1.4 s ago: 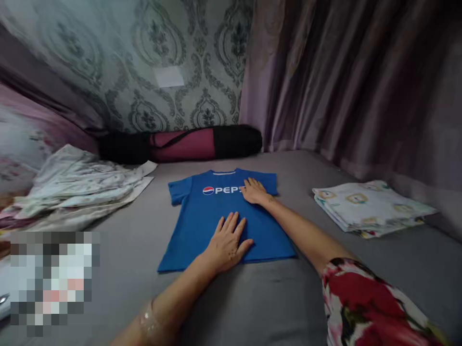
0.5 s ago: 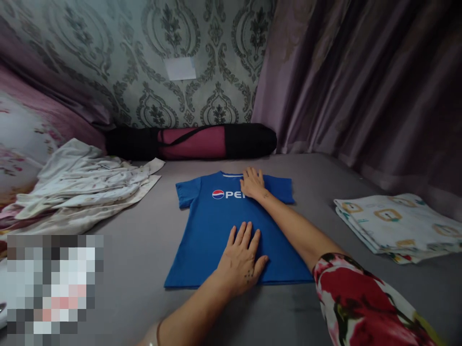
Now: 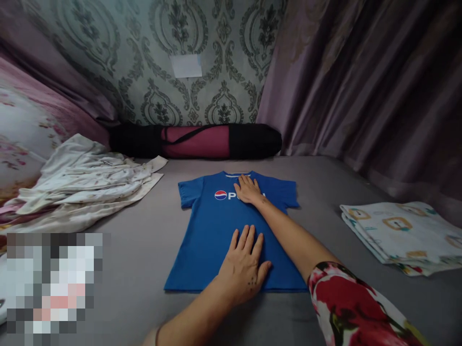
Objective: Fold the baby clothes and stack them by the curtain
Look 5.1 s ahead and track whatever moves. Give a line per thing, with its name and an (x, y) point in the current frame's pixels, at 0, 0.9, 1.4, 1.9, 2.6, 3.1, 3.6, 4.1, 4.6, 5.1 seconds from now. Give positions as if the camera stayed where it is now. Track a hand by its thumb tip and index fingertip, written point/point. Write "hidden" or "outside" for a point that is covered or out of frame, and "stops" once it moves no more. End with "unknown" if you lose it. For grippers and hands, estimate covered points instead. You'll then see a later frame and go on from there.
blue Pepsi T-shirt: (238, 227) (238, 227) (238, 227) (238, 227) (236, 227) (240, 223) (233, 225) (226, 222) stops
right hand: (235, 183)/(239, 176) (251, 215)/(251, 201) (281, 269)/(268, 246) (301, 248)/(304, 251) (303, 269)/(303, 271) (301, 269)/(294, 260) (284, 282)/(272, 273) (285, 264)/(273, 239) (283, 268)/(270, 243) (293, 309)/(267, 293)

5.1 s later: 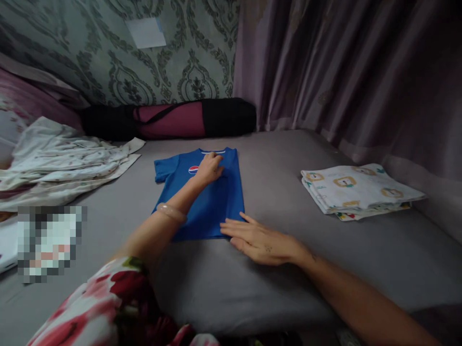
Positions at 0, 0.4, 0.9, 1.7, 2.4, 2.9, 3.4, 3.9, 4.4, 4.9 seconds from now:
blue Pepsi T-shirt: (203, 193) (196, 196) (196, 196) (199, 198) (196, 197) (193, 196) (196, 197) (197, 198) (196, 196) (194, 195)
left hand: (222, 169)/(225, 161) (239, 225)/(243, 212) (237, 225)/(243, 210) (237, 226)/(243, 210) (238, 226)/(242, 210) (238, 226)/(242, 210) (238, 227)/(243, 210) (237, 226)/(243, 210) (238, 224)/(244, 213) (240, 230)/(244, 211)
right hand: (231, 243)/(218, 237) (236, 190)/(230, 183) (224, 163)/(223, 162) (236, 153)/(236, 154) (211, 161)/(213, 158) (214, 155)/(214, 155) (234, 147)/(234, 149) (234, 151)/(234, 151) (238, 151)/(236, 150) (222, 159)/(230, 152)

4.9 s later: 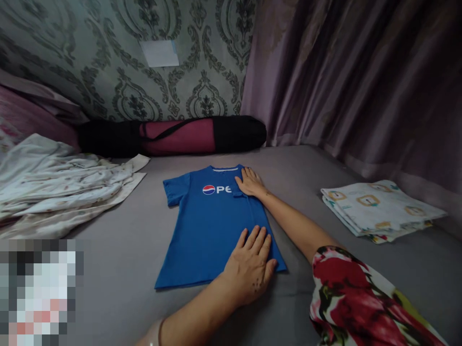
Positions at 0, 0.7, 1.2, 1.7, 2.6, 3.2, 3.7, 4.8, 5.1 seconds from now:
left hand: (277, 264)/(273, 238) (239, 231)/(246, 220) (242, 232)/(251, 223) (268, 251)/(266, 239) (266, 251)/(266, 237) (267, 251)/(266, 238) (266, 251)/(267, 238) (229, 218)/(229, 210) (230, 223)/(225, 212)
right hand: (236, 177)/(242, 170) (246, 227)/(247, 207) (265, 297)/(260, 276) (224, 181)/(225, 179) (241, 179)/(238, 179) (245, 178)/(242, 179) (244, 167)/(244, 165) (230, 179)/(238, 170) (229, 181)/(238, 172)

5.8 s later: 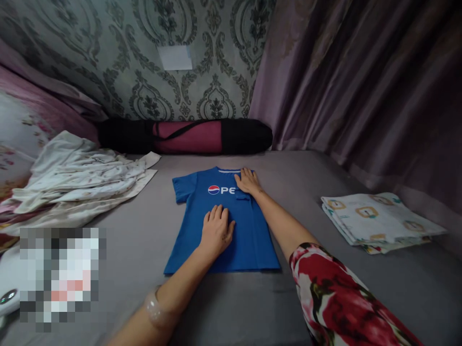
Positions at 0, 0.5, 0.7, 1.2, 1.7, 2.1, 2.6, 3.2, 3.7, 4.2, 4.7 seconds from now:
blue Pepsi T-shirt: (223, 218) (223, 218) (223, 218) (223, 218) (223, 218) (223, 218) (222, 217) (230, 219) stops
left hand: (233, 222)/(229, 211) (233, 222)/(228, 211) (233, 223)/(229, 212) (225, 227)/(223, 215) (183, 222)/(179, 219) (185, 224)/(183, 224) (188, 228)/(186, 229) (199, 234)/(201, 229) (207, 235)/(209, 230) (200, 229)/(204, 230) (211, 245)/(209, 242)
right hand: (237, 174)/(242, 169) (237, 186)/(242, 178) (243, 191)/(246, 182) (244, 234)/(245, 215) (222, 203)/(221, 208) (179, 185)/(180, 188) (178, 185)/(174, 185) (216, 171)/(218, 174) (227, 180)/(227, 183) (219, 169)/(217, 168) (209, 172)/(210, 172)

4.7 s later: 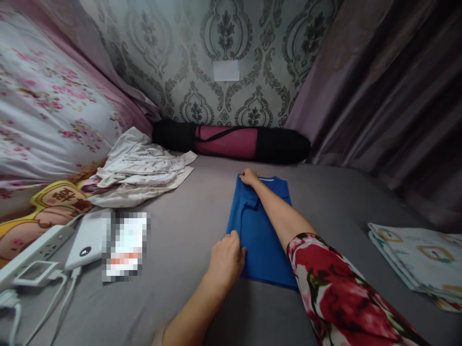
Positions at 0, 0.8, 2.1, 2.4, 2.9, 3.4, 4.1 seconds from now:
left hand: (242, 249)/(239, 245) (241, 236)/(244, 233) (242, 237)/(242, 232) (240, 235)/(242, 230) (240, 236)/(241, 230) (240, 237)/(242, 233) (234, 229)/(236, 227)
right hand: (240, 176)/(240, 176) (238, 177)/(237, 173) (258, 182)/(258, 184) (254, 178)/(253, 178) (238, 191)/(237, 191) (237, 183)/(238, 177) (230, 185)/(234, 178)

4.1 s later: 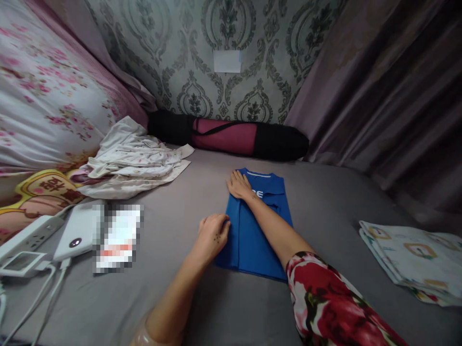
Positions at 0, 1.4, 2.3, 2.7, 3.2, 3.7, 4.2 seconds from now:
left hand: (229, 223)/(232, 222) (229, 205)/(230, 206) (252, 186)/(244, 177) (250, 180)/(242, 172) (254, 188)/(245, 179) (252, 203)/(241, 189) (247, 237)/(236, 215)
right hand: (227, 180)/(231, 174) (276, 182)/(274, 180) (262, 186)/(268, 179) (265, 181)/(271, 176) (261, 188)/(266, 181) (260, 203)/(263, 192) (266, 236)/(269, 217)

